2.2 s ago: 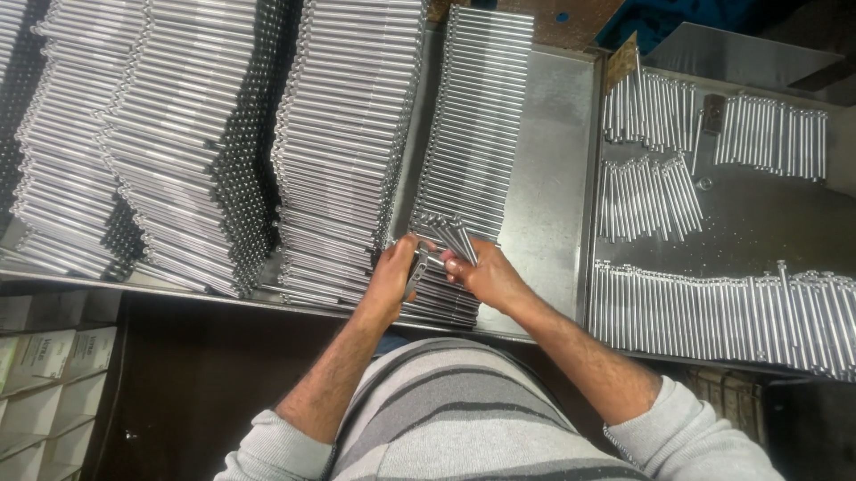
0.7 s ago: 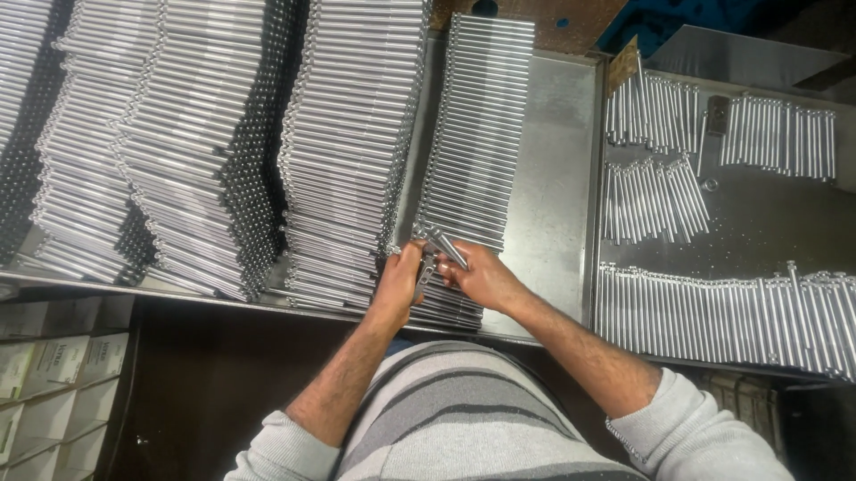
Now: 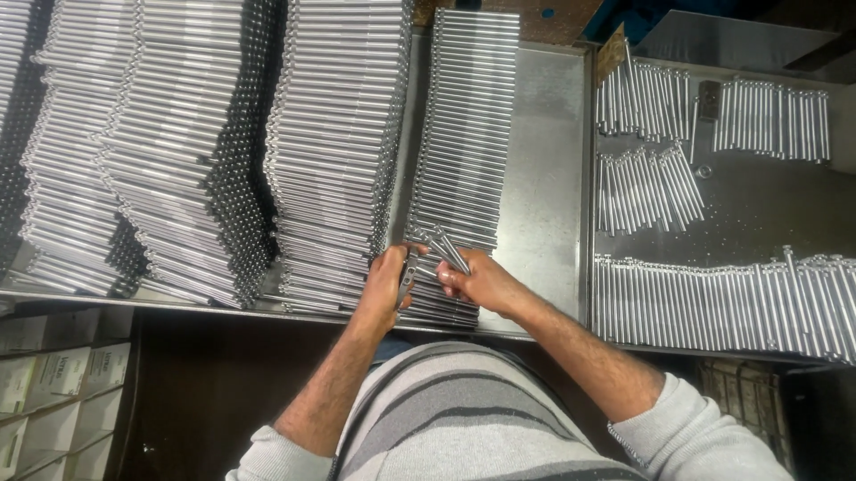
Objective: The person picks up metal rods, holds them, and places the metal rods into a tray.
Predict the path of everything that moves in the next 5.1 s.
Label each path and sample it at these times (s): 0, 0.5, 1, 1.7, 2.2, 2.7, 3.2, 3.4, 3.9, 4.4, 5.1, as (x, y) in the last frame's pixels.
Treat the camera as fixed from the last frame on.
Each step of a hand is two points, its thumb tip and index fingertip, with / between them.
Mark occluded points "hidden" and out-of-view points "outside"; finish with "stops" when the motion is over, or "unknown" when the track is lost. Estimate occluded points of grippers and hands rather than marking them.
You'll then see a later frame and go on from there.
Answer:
small flat metal gauge with holes: (407, 278) (410, 270) (395, 267) (387, 270) (417, 269) (413, 276) (414, 281) (417, 279) (400, 277) (434, 265) (430, 267)
bunch of shiny metal rods: (445, 251) (446, 223) (463, 242) (461, 227) (437, 251) (448, 250) (449, 247) (452, 250) (474, 216) (449, 257) (452, 266)
left hand: (401, 247)/(425, 252) (401, 227)/(426, 246) (383, 228)/(411, 243) (375, 232)/(403, 248) (409, 236)/(430, 243) (404, 225)/(429, 248) (395, 235)/(430, 253) (387, 235)/(431, 252) (381, 237)/(422, 254) (432, 233)/(445, 244) (417, 227)/(451, 249)
right hand: (438, 272)/(442, 278) (451, 241)/(443, 235) (466, 266)/(463, 261) (462, 248)/(466, 251) (437, 267)/(435, 276) (457, 262)/(458, 274) (452, 256)/(458, 269) (451, 256)/(461, 272) (481, 234)/(481, 240) (459, 271)/(446, 272) (458, 268)/(450, 280)

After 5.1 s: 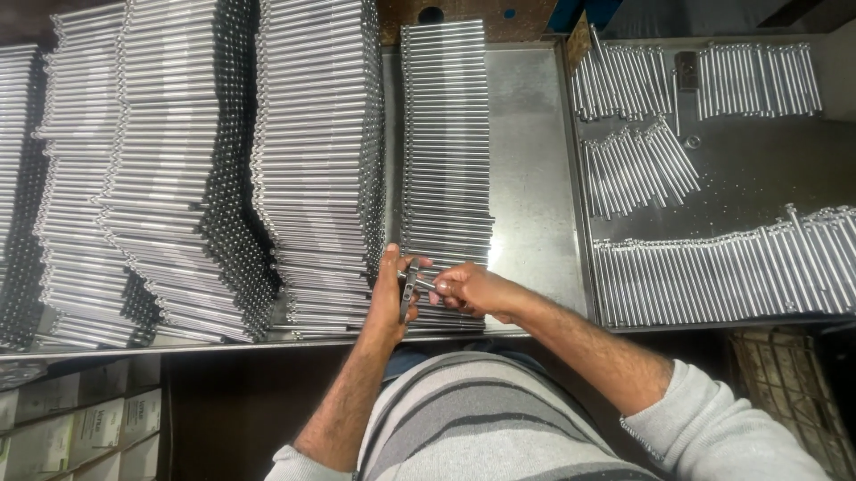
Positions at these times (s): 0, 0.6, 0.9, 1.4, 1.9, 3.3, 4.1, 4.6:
small flat metal gauge with holes: (409, 286) (387, 236) (395, 225) (423, 223) (416, 202) (431, 216) (436, 215) (397, 229)
bunch of shiny metal rods: hidden hidden hidden hidden hidden (615, 282) (602, 271) (551, 258)
left hand: (389, 248)/(429, 265) (417, 240)/(397, 219) (411, 215)/(399, 207) (451, 236)/(430, 201) (441, 209)/(422, 179) (458, 233)/(438, 197) (459, 232)/(439, 195) (424, 244)/(403, 210)
right hand: (438, 282)/(430, 296) (431, 260)/(434, 220) (442, 254)/(472, 199) (442, 163)/(429, 135) (451, 102)/(427, 79) (620, 276)/(641, 241) (599, 294)/(616, 282) (532, 253)/(536, 243)

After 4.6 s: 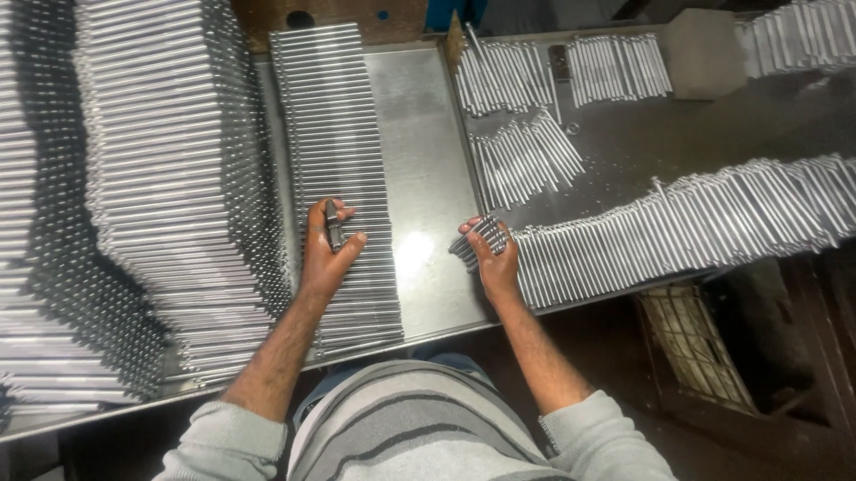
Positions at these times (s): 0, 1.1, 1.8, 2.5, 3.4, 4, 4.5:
small flat metal gauge with holes: (333, 224) (323, 311) (311, 322) (324, 311) (300, 322) (327, 303) (314, 306)
bunch of shiny metal rods: (487, 235) (350, 254) (352, 245) (351, 264) (355, 269) (343, 268) (360, 242)
left hand: (363, 236)/(337, 205) (294, 273)/(322, 286) (279, 284)/(323, 288) (309, 271)/(338, 277) (279, 284)/(315, 295) (314, 269)/(331, 276) (284, 267)/(318, 279)
right hand: (469, 233)/(472, 223) (368, 268)/(360, 266) (371, 258)/(368, 246) (357, 291)/(365, 295) (365, 293)/(375, 294) (342, 294)/(341, 294) (351, 264)/(350, 268)

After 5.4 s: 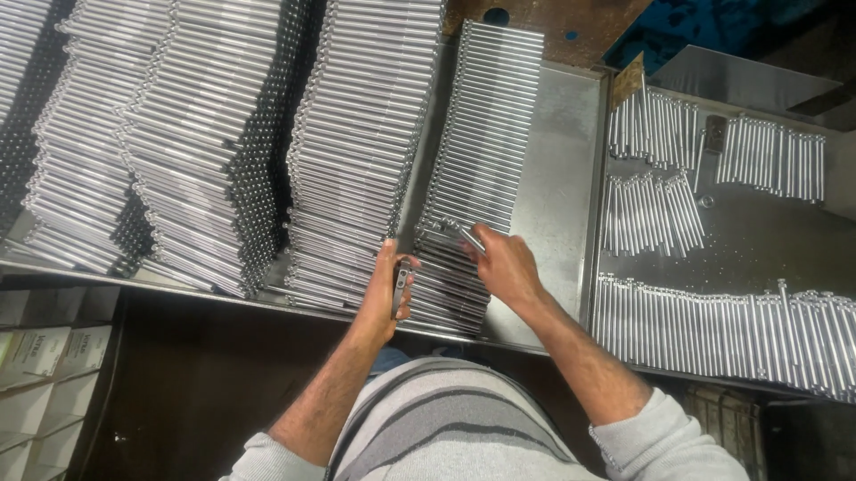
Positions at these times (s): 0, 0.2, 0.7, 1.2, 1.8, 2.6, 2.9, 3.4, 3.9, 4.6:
small flat metal gauge with holes: (401, 289) (404, 290) (427, 276) (425, 281) (417, 271) (414, 267) (421, 273) (419, 292) (397, 290) (430, 279)
bunch of shiny metal rods: (463, 237) (457, 223) (462, 239) (469, 255) (459, 225) (470, 272) (463, 269) (454, 284) (468, 274) (451, 272)
left hand: (384, 239)/(418, 265) (390, 242)/(422, 266) (429, 229)/(440, 251) (414, 225)/(447, 254) (439, 267)/(432, 249) (435, 274)/(425, 247) (454, 295)/(448, 251) (421, 255)/(447, 255) (397, 258)/(420, 264) (429, 250)/(447, 258)
right hand: (467, 253)/(467, 248) (474, 239)/(471, 232) (464, 263)/(457, 249) (452, 276)/(457, 282) (468, 243)/(469, 227) (493, 292)/(476, 297) (458, 278)/(459, 294) (452, 298)/(447, 307) (459, 286)/(469, 301) (447, 278)/(445, 287)

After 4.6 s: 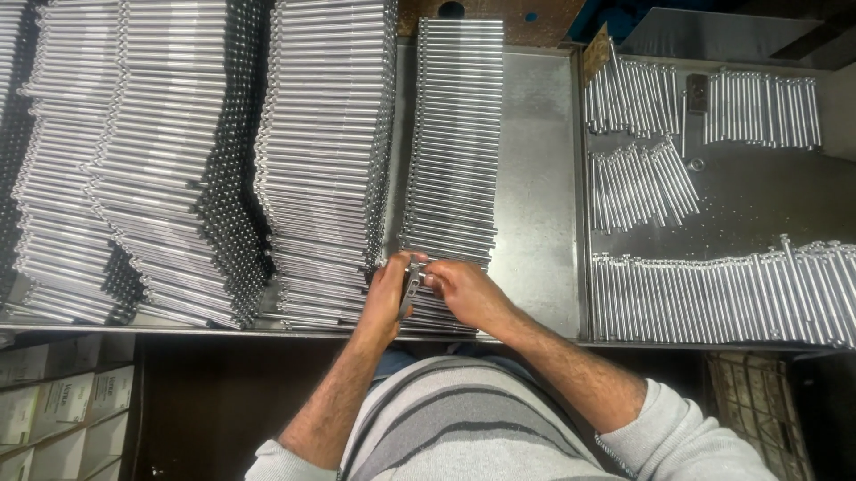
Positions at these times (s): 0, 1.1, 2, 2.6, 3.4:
small flat metal gauge with holes: (412, 285) (394, 287) (409, 228) (447, 221) (440, 217)
bunch of shiny metal rods: (431, 275) (439, 258) hidden hidden hidden
left hand: (405, 256)/(427, 261) (373, 248)/(410, 259) (423, 223)/(409, 205) (469, 242)/(456, 198) (463, 233)/(452, 197)
right hand: (427, 282)/(427, 291) (453, 258)/(454, 267) (453, 243)/(439, 209) (457, 130)/(445, 100) (582, 206)/(598, 190)

